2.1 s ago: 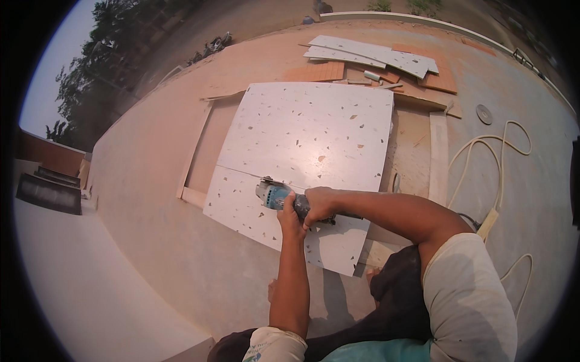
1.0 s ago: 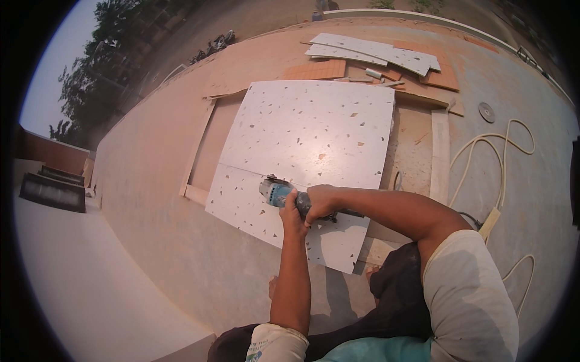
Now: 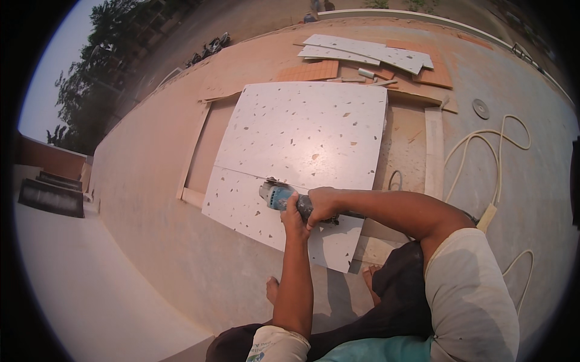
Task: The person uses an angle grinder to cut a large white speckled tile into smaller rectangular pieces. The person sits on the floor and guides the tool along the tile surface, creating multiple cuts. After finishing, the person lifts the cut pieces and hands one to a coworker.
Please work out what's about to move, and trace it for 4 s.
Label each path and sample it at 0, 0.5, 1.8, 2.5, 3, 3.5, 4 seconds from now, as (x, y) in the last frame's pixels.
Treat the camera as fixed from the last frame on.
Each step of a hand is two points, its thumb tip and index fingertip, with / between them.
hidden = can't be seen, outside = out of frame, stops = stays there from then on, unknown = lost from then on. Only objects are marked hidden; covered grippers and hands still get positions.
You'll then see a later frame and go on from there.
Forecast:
blue and black angle grinder: (286, 198) (288, 199) (296, 200) (250, 180) (338, 170) (310, 194) (303, 209)
right hand: (312, 229)/(321, 211) (314, 228)/(323, 212) (324, 232)/(330, 209) (288, 212)/(292, 186) (354, 219)/(360, 192) (336, 231)/(341, 204) (332, 240)/(335, 210)

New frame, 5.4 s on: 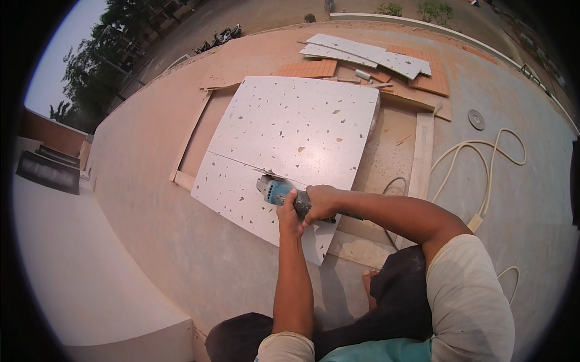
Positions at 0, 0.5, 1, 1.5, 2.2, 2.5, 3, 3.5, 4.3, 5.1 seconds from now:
blue and black angle grinder: (284, 194) (283, 193) (283, 193) (283, 192) (288, 195) (288, 195) (289, 194) (295, 197) stops
left hand: (293, 191)/(295, 191) (290, 189)/(295, 192) (291, 189)/(295, 191) (290, 188)/(295, 190) (297, 191)/(301, 193) (298, 190)/(302, 193) (297, 189)/(302, 192) (305, 194)/(309, 196) stops

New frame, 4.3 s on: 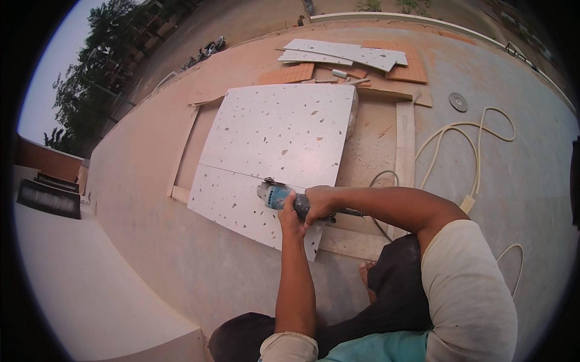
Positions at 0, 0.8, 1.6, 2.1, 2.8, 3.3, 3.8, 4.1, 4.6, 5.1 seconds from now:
blue and black angle grinder: (283, 198) (286, 199) (288, 200) (293, 201) (293, 201) (292, 201) (258, 200) (252, 203) (248, 206) (246, 205)
left hand: (291, 193)/(296, 195) (295, 194)/(300, 196) (297, 195)/(302, 196) (302, 195)/(306, 197) (302, 195)/(306, 198) (301, 196)/(305, 197) (264, 190)/(270, 191) (258, 192)/(262, 192) (253, 199)/(254, 200) (249, 200)/(255, 200)
right hand: (309, 227)/(318, 211) (314, 228)/(322, 211) (316, 230)/(324, 212) (322, 230)/(328, 211) (321, 231)/(329, 213) (322, 230)/(325, 207) (293, 236)/(292, 205) (276, 203)/(296, 188) (341, 145)/(344, 155) (335, 153)/(341, 157)

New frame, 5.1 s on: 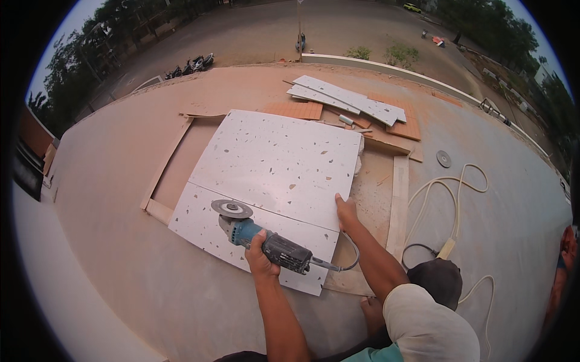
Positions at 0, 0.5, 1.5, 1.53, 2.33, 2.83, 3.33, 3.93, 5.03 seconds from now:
blue and black angle grinder: (254, 238) (249, 243) (253, 244) (253, 245) (256, 244) (253, 244) (274, 238) (275, 230) (277, 230)
large white speckled tile: (269, 181) (263, 184) (255, 181) (255, 180) (252, 180) (251, 178) stops
left hand: (259, 233)/(263, 234) (248, 235)/(256, 234) (252, 237)/(259, 238) (252, 237)/(259, 238) (257, 238)/(262, 238) (256, 240)/(262, 240) (282, 232)/(279, 232) (286, 227)/(286, 226) (290, 225)/(288, 224)
right hand: (335, 195)/(337, 199) (320, 191)/(326, 195) (309, 192)/(321, 194) (309, 191)/(321, 193) (308, 188)/(319, 192) (303, 189)/(314, 194) (310, 268)/(297, 227) (304, 261)/(300, 233) (306, 258)/(303, 231)

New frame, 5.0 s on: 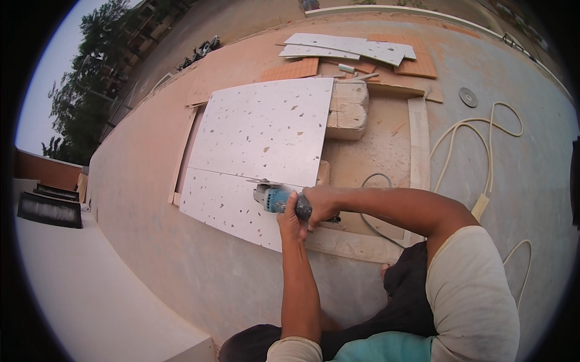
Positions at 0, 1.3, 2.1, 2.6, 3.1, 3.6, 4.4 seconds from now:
blue and black angle grinder: (282, 201) (284, 199) (285, 198) (290, 200) (290, 199) (295, 201) (295, 200)
left hand: (294, 194)/(295, 193) (296, 192)/(298, 193) (295, 190)/(298, 193) (301, 191)/(303, 194) (301, 191)/(302, 193) (306, 192)/(308, 195) (307, 192)/(309, 196)
right hand: (313, 228)/(312, 199) (316, 228)/(320, 211) (315, 226)/(319, 210) (322, 229)/(324, 212) (321, 227)/(324, 210) (329, 228)/(329, 214) (327, 228)/(328, 215)

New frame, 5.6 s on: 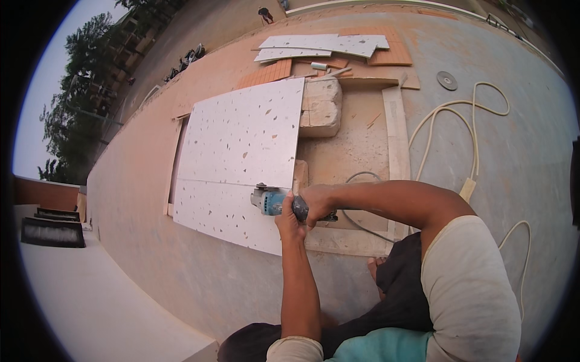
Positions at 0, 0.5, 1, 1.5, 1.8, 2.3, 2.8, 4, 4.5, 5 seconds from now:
blue and black angle grinder: (278, 203) (280, 203) (284, 203) (288, 200) (284, 196) (298, 169) (288, 173) (297, 210) (295, 212) (292, 208)
left hand: (290, 194)/(293, 195) (291, 194)/(293, 195) (294, 194)/(297, 196) (301, 191)/(302, 194) (295, 185)/(298, 186) (309, 166)/(304, 163) (297, 172)/(296, 167) (252, 224)/(253, 225) stops
right hand: (314, 228)/(314, 214) (313, 226)/(312, 211) (319, 228)/(317, 213) (321, 224)/(315, 207) (319, 221)/(310, 196) (325, 203)/(321, 177) (310, 209)/(307, 185) (313, 235)/(313, 210) (312, 235)/(308, 208) (310, 232)/(311, 203)

